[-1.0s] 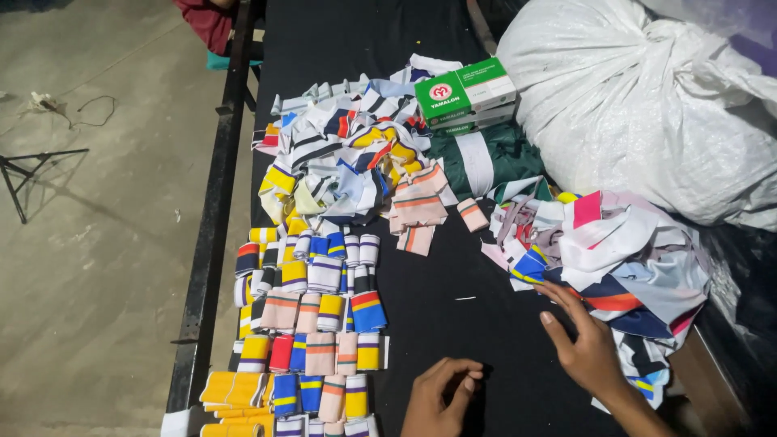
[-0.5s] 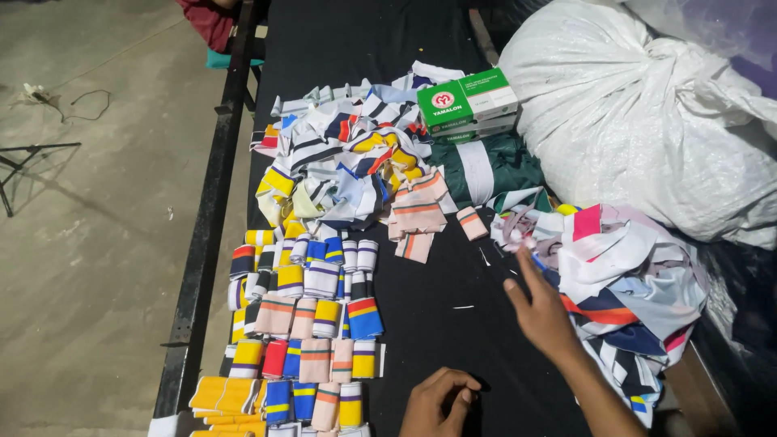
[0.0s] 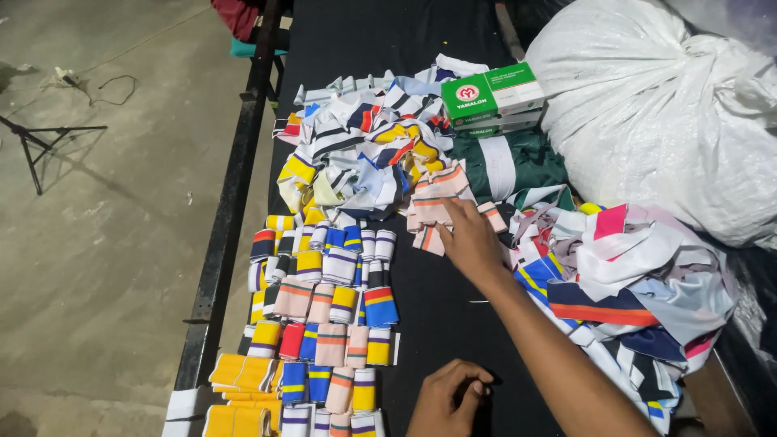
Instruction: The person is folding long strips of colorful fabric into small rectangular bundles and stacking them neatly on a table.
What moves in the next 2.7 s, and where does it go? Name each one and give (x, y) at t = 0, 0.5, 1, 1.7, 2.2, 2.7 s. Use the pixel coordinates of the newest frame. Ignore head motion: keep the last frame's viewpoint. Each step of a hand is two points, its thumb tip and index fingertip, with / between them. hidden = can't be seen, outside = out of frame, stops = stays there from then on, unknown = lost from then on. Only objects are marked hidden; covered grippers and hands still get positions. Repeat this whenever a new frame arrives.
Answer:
pink fabric strip with orange and grey stripes: (435, 209) (458, 320) (466, 344) (479, 300) (466, 277) (474, 304)
left hand: (481, 378)/(492, 380) (469, 369)/(467, 342) (481, 384)/(487, 385) (502, 410)/(497, 401) (498, 406)/(493, 374) (503, 410)/(499, 362)
right hand: (439, 227)/(442, 199) (482, 348)/(470, 342) (495, 396)/(478, 392) (466, 167)/(469, 171) (446, 352)/(444, 349) (505, 348)/(481, 330)

